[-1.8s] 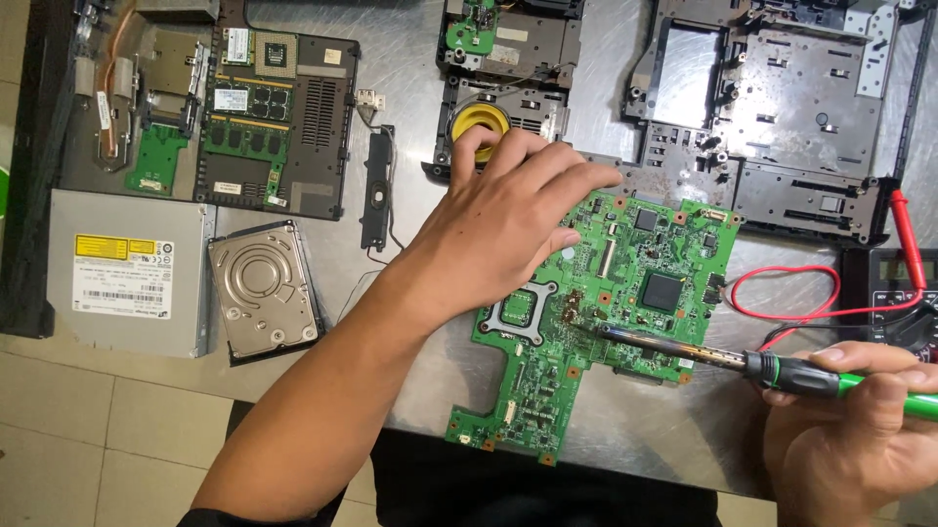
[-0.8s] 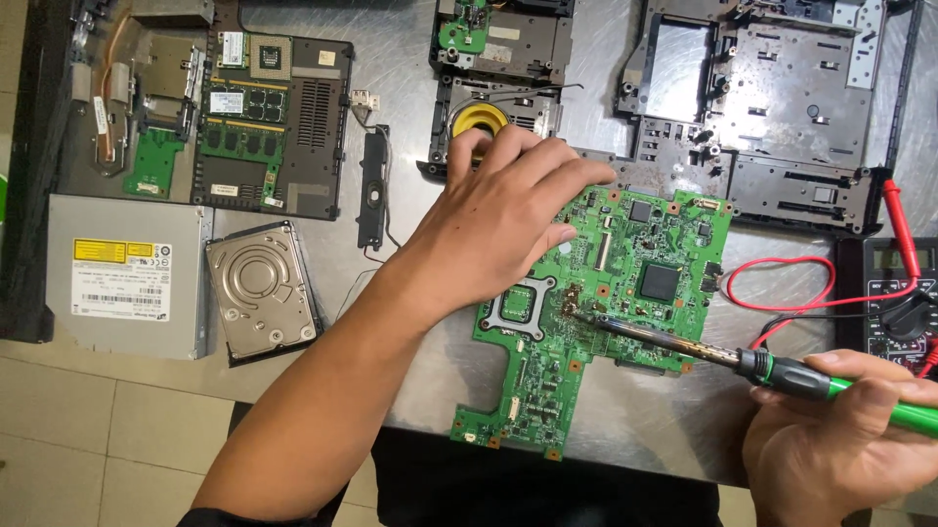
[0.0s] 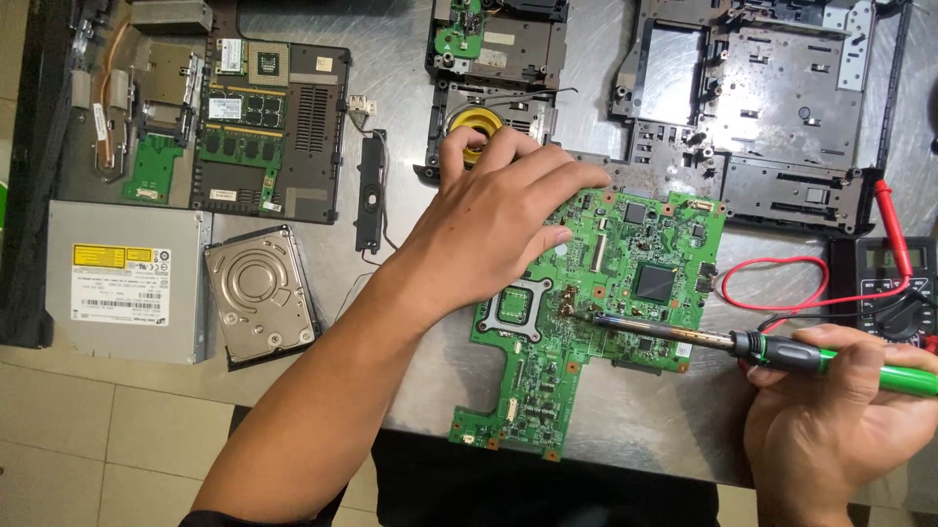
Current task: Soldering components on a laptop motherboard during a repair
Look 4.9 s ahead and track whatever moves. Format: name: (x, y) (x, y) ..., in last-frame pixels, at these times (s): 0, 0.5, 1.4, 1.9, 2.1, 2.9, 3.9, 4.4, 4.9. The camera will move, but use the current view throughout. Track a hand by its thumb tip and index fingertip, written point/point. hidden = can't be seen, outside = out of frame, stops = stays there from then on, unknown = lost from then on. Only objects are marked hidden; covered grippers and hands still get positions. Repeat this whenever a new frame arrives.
green and black soldering iron: (749, 346) (750, 348) (751, 343) (750, 342) (756, 337) (750, 337) (754, 319) (724, 221) (693, 191)
right hand: (870, 342)/(880, 359) (869, 341)/(882, 359) (884, 336)/(896, 356) (880, 338)/(890, 357) (897, 342)/(903, 348) (885, 334)/(885, 347) (898, 306)/(904, 307) (819, 123)/(848, 124) (759, 70)/(785, 80)

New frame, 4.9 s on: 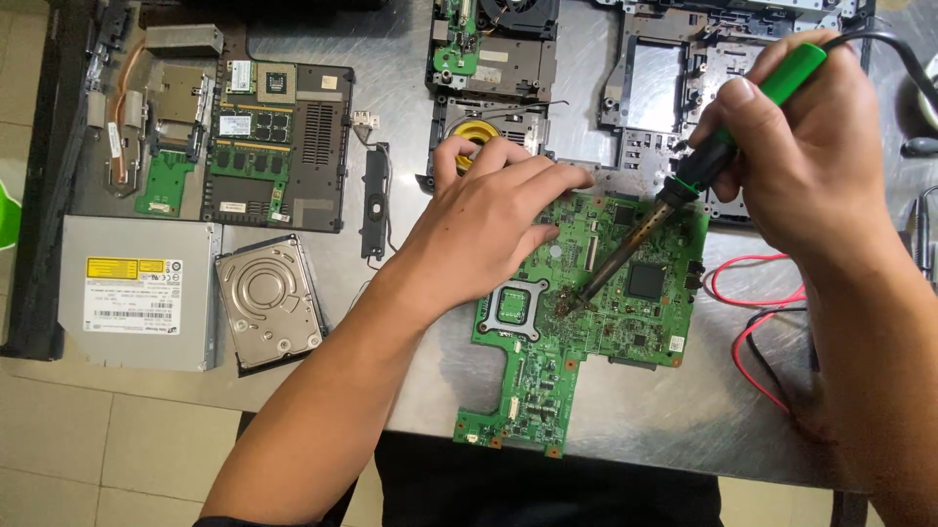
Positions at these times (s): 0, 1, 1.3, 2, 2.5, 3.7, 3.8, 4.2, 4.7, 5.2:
green and black soldering iron: (677, 192) (748, 350) (736, 346) stops
right hand: (731, 80)/(755, 89) (899, 362)/(857, 353) (865, 352)/(859, 362) (858, 352)/(858, 360) (865, 353)/(862, 364) (866, 353)/(865, 360) (866, 353)/(862, 360) (861, 352)/(858, 360) (863, 351)/(860, 358) (866, 345)/(859, 357)

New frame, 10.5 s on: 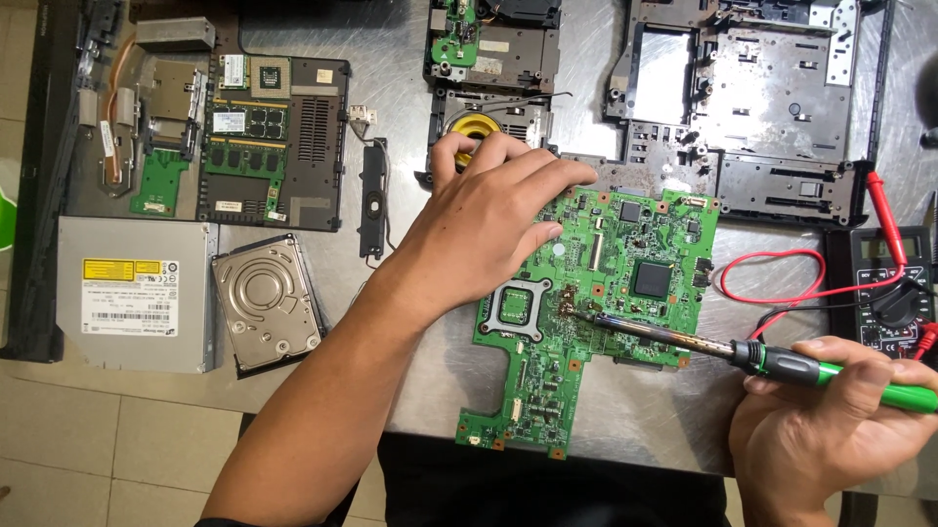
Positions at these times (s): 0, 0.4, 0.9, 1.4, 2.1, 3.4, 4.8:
green and black soldering iron: (747, 354) (769, 358) (752, 345) (748, 346) (745, 344) (770, 349) (770, 348)
right hand: (887, 364)/(890, 374) (914, 368)/(901, 369) (889, 356)/(883, 365) (885, 354)/(877, 365) (879, 348)/(885, 357) (910, 351)/(909, 368) (908, 354)/(907, 368)

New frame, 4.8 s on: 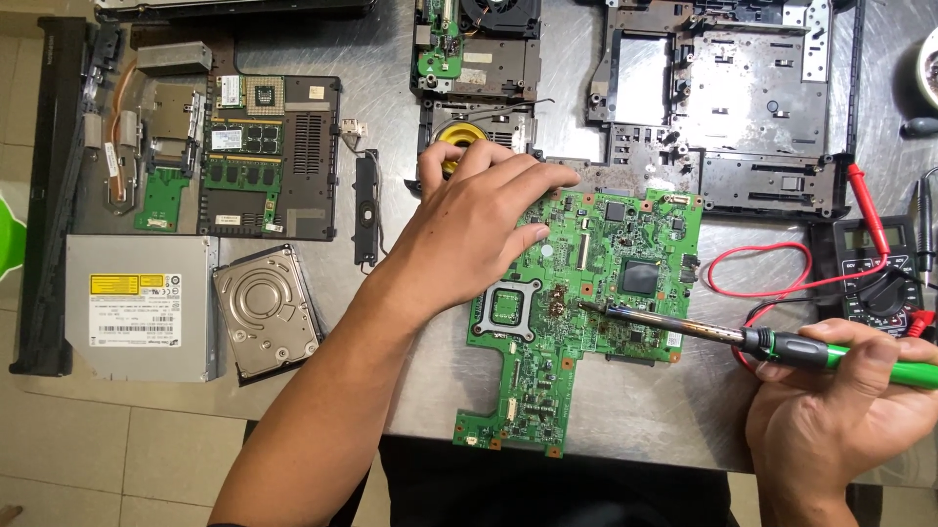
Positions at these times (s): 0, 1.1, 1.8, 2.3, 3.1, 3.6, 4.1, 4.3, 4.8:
green and black soldering iron: (758, 341) (757, 321) (752, 302) (779, 318) (755, 329) (766, 334) (763, 332) (770, 333) (776, 335)
right hand: (889, 341)/(892, 356) (893, 310)/(901, 318) (869, 271)/(888, 284) (924, 307)/(856, 308) (893, 315)/(896, 325) (902, 331)/(906, 337) (899, 327)/(901, 336) (909, 330)/(909, 328) (915, 333)/(904, 331)

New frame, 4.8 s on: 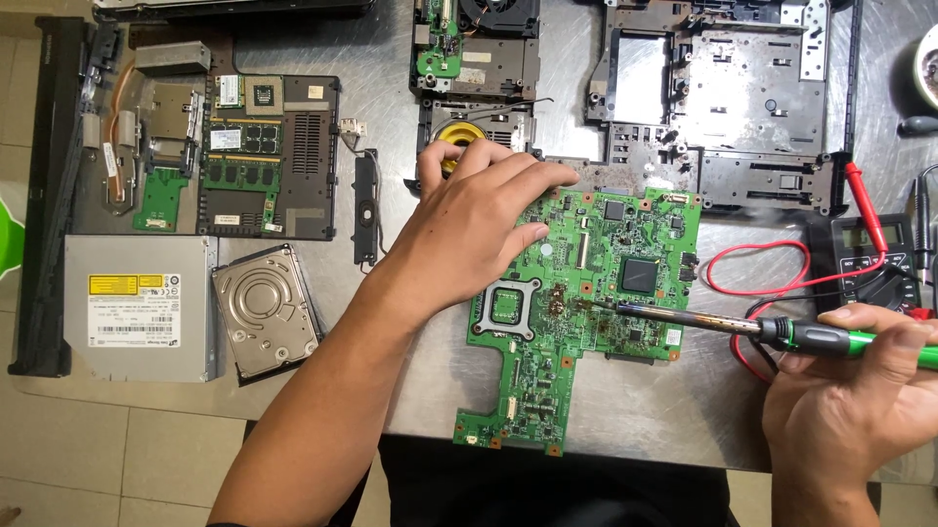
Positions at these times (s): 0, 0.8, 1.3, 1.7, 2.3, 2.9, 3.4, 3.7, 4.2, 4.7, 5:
green and black soldering iron: (775, 332) (762, 332) (762, 334) (757, 334) (759, 331) (756, 333) (761, 335) (734, 331) (755, 335) (870, 387) (904, 414)
left hand: (542, 241)/(571, 178) (542, 239)/(572, 179) (542, 241)/(572, 180) (541, 241)/(570, 180) (542, 240)/(571, 179) (542, 240)/(571, 179) (542, 242)/(571, 179) (542, 241)/(571, 180) (542, 240)/(573, 185) (551, 230)/(588, 187) (575, 221)/(609, 185)
right hand: (913, 330)/(902, 329) (905, 328)/(906, 337) (902, 328)/(903, 339) (898, 329)/(897, 338) (901, 326)/(902, 338) (897, 325)/(898, 340) (898, 334)/(897, 339) (871, 324)/(881, 332) (897, 329)/(890, 337) outside outside

